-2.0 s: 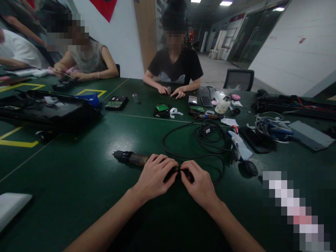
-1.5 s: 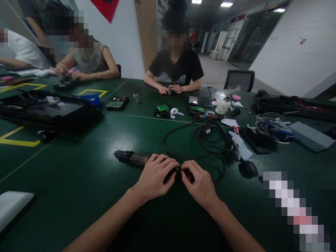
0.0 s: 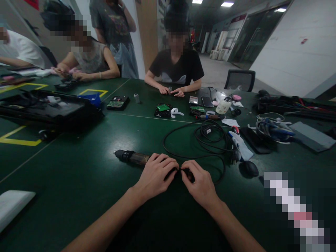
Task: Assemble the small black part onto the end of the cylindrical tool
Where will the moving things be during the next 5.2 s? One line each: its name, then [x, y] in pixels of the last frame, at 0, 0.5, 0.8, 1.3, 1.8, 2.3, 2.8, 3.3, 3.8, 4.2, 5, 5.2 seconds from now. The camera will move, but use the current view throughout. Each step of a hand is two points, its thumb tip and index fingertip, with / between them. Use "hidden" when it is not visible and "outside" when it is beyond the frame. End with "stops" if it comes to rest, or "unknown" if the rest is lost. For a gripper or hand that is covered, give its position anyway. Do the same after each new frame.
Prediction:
corded cylindrical electric screwdriver: [142, 160] [142, 160] [142, 160] [141, 161] [142, 161] [142, 160] [142, 160] [142, 161] [142, 161] [142, 160] [136, 156] [121, 150]
left hand: [175, 171]/[179, 167] [177, 168]/[177, 166] [178, 171]/[178, 166] [176, 170]/[179, 166] [177, 170]/[178, 166] [177, 171]/[180, 167] [176, 168]/[176, 166] [176, 171]/[179, 166] [177, 170]/[178, 167] [178, 169]/[177, 167] [170, 161]/[171, 159] [154, 147]/[154, 146]
right hand: [184, 171]/[181, 170] [184, 171]/[181, 170] [184, 172]/[182, 170] [184, 171]/[181, 171] [184, 171]/[181, 171] [184, 171]/[181, 170] [184, 172]/[181, 171] [184, 171]/[181, 170] [184, 171]/[181, 170] [184, 171]/[181, 170] [186, 171]/[181, 164] [189, 170]/[184, 163]

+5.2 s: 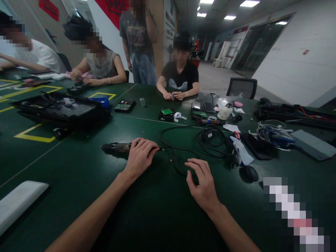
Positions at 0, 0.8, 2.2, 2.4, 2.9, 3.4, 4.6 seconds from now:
corded cylindrical electric screwdriver: [128, 149] [90, 144] [146, 158] stops
left hand: [157, 148]/[158, 147] [126, 138]/[125, 138] [177, 166]/[178, 162] [176, 169]/[179, 164] [177, 169]/[179, 165] [176, 169]/[179, 166] [178, 169]/[184, 160]
right hand: [190, 171]/[185, 164] [190, 170]/[184, 166] [187, 168]/[183, 166] [187, 168]/[182, 166] [185, 169]/[182, 167] stops

